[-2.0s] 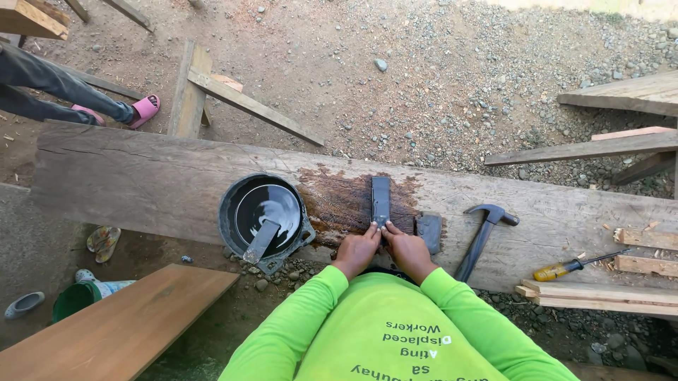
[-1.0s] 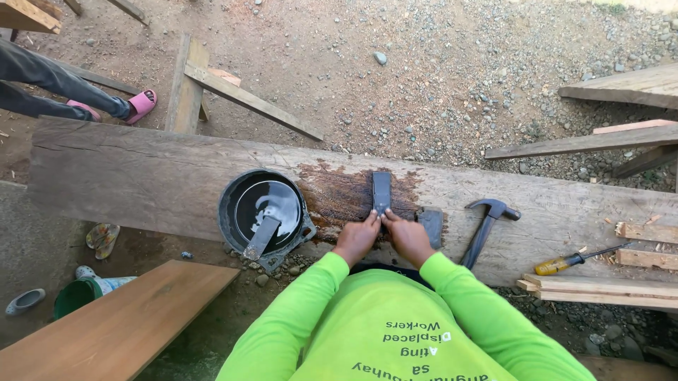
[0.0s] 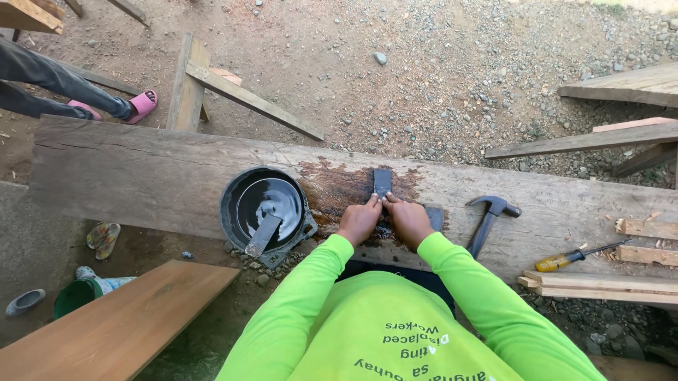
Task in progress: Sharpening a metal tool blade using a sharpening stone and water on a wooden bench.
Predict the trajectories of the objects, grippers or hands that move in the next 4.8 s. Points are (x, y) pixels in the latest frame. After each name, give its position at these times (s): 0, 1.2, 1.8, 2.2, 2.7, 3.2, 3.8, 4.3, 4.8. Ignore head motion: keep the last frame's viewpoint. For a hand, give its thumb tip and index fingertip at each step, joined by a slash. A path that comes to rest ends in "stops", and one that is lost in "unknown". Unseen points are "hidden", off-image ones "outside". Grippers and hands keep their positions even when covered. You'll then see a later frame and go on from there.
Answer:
flat rectangular metal plane blade: (382, 194) (383, 202) (384, 189) (384, 190) (385, 193) (383, 201) (384, 183) (395, 198) (450, 265)
left hand: (372, 212)/(377, 202) (373, 218)/(379, 210) (374, 208)/(379, 200) (376, 208)/(380, 200) (373, 213)/(380, 203) (371, 219)/(378, 208) (372, 199)/(380, 187) (383, 214)/(388, 207) (422, 283)/(439, 273)
right hand: (391, 214)/(385, 201) (390, 224)/(386, 209) (392, 210)/(387, 196) (394, 209)/(387, 197) (391, 215)/(388, 203) (396, 224)/(388, 209) (394, 206)/(387, 188) (418, 237)/(411, 216) (455, 274)/(440, 259)

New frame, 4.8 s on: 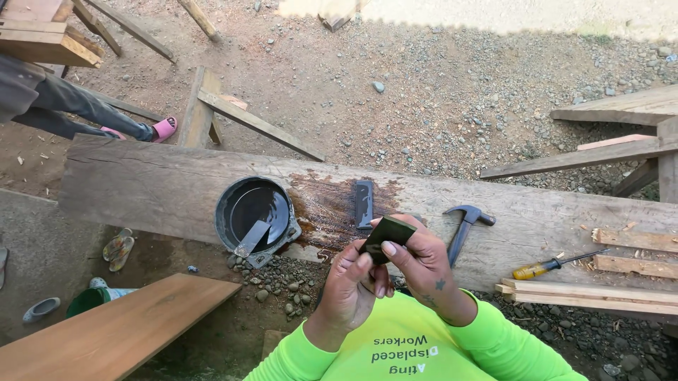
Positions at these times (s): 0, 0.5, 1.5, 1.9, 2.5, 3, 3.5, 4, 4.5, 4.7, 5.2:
flat rectangular metal plane blade: (387, 239) (356, 272) (410, 268) (430, 251) (438, 246) (437, 244) (434, 241) (433, 238) (439, 210) (436, 211) (438, 234)
left hand: (362, 256)/(379, 248) (319, 277)/(354, 272) (371, 268)/(404, 264) (392, 252)/(424, 250) (396, 250)/(426, 247) (395, 248)/(428, 246) (393, 245)/(425, 241) (394, 245)/(427, 241) (425, 241)/(420, 203) (425, 243)/(416, 205) (429, 269)/(414, 230)
right hand: (389, 245)/(377, 234) (357, 276)/(342, 271) (412, 274)/(409, 245) (431, 257)/(435, 226) (437, 251)/(435, 224) (434, 251)/(433, 219) (433, 248)/(433, 213) (433, 244)/(438, 200) (456, 236)/(443, 173) (446, 229)/(428, 182) (461, 256)/(418, 216)

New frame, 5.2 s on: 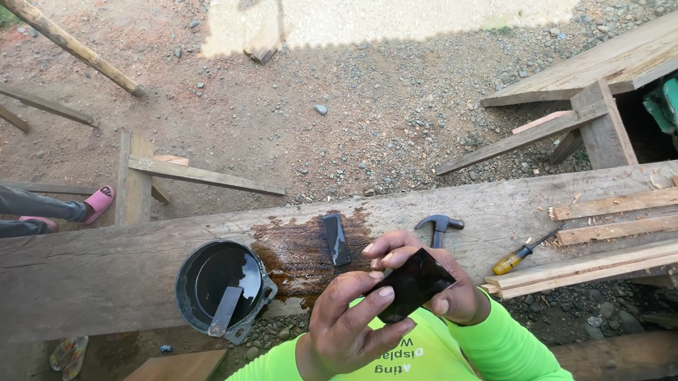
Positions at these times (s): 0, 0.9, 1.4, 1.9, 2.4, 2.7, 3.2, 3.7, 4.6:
flat rectangular metal plane blade: (411, 286) (414, 303) (408, 292) (362, 247) (299, 279) (323, 280) (392, 277) (404, 277) (420, 274)
left hand: (412, 325)/(386, 292) (419, 346)/(393, 315) (384, 340)/(378, 298) (339, 243)/(363, 236) (287, 280)/(296, 270) (315, 284)/(321, 277) (225, 256)/(227, 254) (218, 256)/(228, 255) (350, 239)/(359, 244)
right hand: (440, 308)/(386, 266) (452, 331)/(391, 302) (444, 312)/(388, 292) (385, 256)/(348, 221) (338, 282)/(336, 271) (329, 279)/(329, 288) (396, 274)/(393, 281) (409, 276)/(406, 283) (425, 274)/(420, 281)

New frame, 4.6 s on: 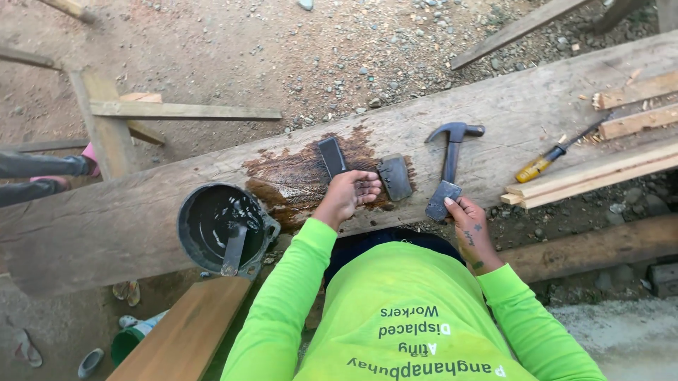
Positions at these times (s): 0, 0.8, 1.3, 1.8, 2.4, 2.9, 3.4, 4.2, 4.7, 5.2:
flat rectangular metal plane blade: (443, 200) (447, 208) (408, 201) (366, 199) (349, 203) (333, 169) (331, 172) (331, 197) stops
short, wide worn sharpening stone: (395, 178) (395, 178) (395, 178) (394, 176) (394, 176) (357, 184) (356, 187) stops
left hand: (361, 171)/(372, 175) (402, 205)/(404, 181) (386, 194)/(381, 181) (355, 198)/(365, 201) (350, 211)/(351, 201) (328, 177)/(333, 169) (325, 175)/(330, 164) (336, 215)/(331, 193) (333, 218)/(331, 193) (340, 220)/(338, 197)
right hand: (448, 200)/(443, 207) (452, 208)/(446, 214) (416, 204)/(410, 207) (383, 203)/(408, 179) (392, 193)/(410, 165) (362, 205)/(372, 164) (374, 167)/(354, 169) (376, 160)/(348, 170) stops

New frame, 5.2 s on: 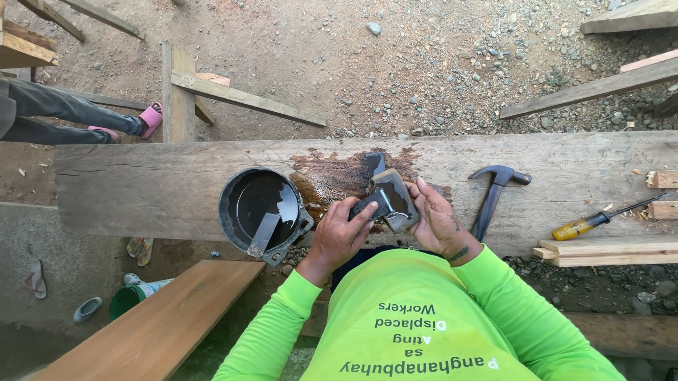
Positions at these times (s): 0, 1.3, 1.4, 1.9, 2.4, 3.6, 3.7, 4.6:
right hand: (421, 178)/(390, 181) (414, 187)/(395, 179) stops

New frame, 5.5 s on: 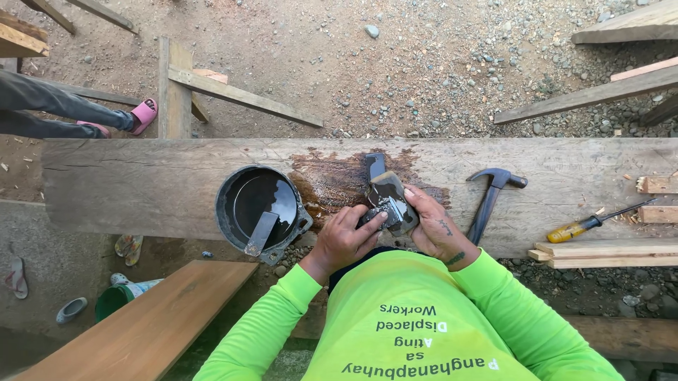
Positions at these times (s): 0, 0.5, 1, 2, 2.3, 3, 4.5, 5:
flat rectangular metal plane blade: (380, 216) (343, 178) (355, 224) (361, 254) (354, 207) (381, 220) (397, 222) (396, 218)
short, wide worn sharpening stone: (393, 202) (400, 203) (423, 210) (423, 207) (420, 206) (411, 204) (411, 210) (411, 210)
left hand: (376, 228)/(381, 206) (351, 194)/(346, 174) (327, 232)/(361, 208) (330, 276)/(354, 228) (351, 228)/(355, 201) (381, 235)/(378, 214) (395, 236)/(405, 219) (392, 227)/(399, 210)
right hand: (408, 192)/(392, 185) (418, 194)/(402, 185) (436, 201)/(429, 194) (434, 199)/(426, 195) (432, 198)/(426, 192) (407, 225)/(429, 191) (450, 254)/(469, 231) (452, 255)/(468, 233)

